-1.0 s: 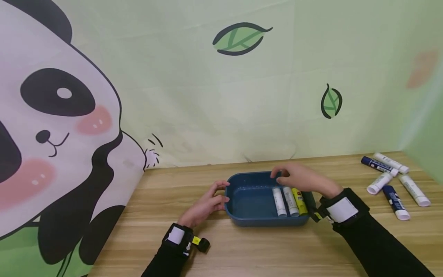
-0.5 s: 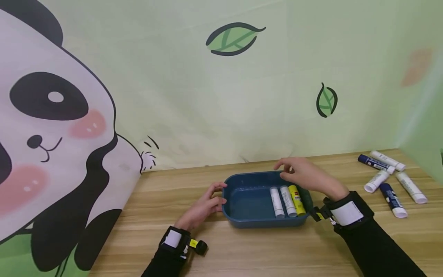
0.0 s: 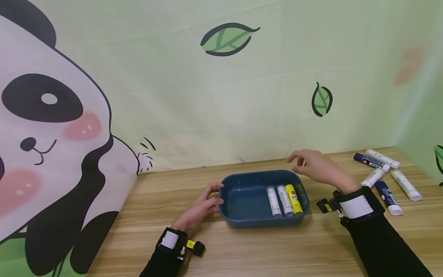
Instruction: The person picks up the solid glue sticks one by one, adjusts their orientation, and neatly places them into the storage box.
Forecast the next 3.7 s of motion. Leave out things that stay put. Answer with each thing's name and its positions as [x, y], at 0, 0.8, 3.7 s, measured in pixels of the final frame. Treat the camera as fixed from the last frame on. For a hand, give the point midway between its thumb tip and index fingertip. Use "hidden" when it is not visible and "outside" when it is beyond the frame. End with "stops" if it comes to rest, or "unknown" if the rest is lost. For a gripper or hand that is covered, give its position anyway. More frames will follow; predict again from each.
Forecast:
right hand: [282, 164] [313, 153] unknown

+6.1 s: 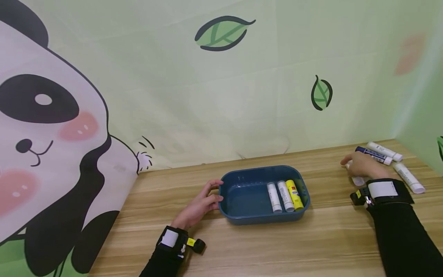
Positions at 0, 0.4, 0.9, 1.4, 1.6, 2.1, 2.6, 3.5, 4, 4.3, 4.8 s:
white glue stick: hidden [351, 170] [346, 162] [344, 159] [339, 158] [336, 158] [333, 158] [330, 158] [325, 159] [324, 160] [314, 164]

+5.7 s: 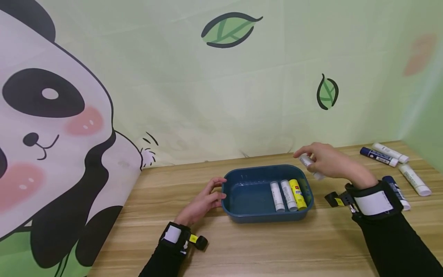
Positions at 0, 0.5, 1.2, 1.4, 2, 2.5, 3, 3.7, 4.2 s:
white glue stick: [311, 167] [310, 167] [300, 172] [299, 173] [298, 174] [292, 178] [288, 181] [282, 183] [277, 185]
right hand: [291, 160] [290, 161] [283, 166] [282, 167] [280, 168] [275, 171] [271, 174] [265, 176] [262, 180]

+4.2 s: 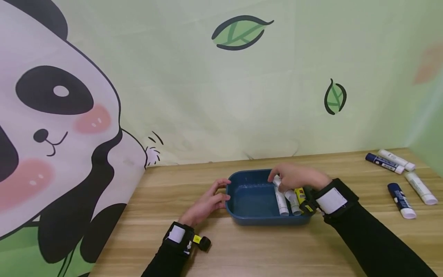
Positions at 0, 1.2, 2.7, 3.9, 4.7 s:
white glue stick: [282, 188] hidden [274, 204] [271, 202] [270, 202]
right hand: [267, 182] [263, 190] [263, 198] stops

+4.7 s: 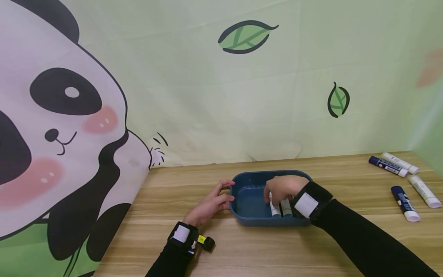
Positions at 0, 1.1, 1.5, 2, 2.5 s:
right hand: [264, 199] [270, 172] [272, 170] [282, 166] [295, 162]

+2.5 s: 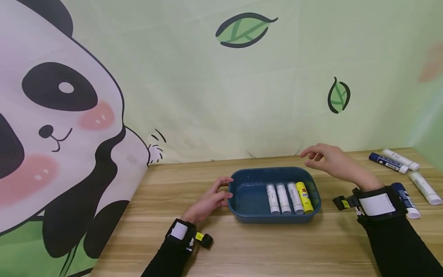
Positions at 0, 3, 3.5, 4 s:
navy glue stick with white base: [406, 200] hidden hidden [387, 186]

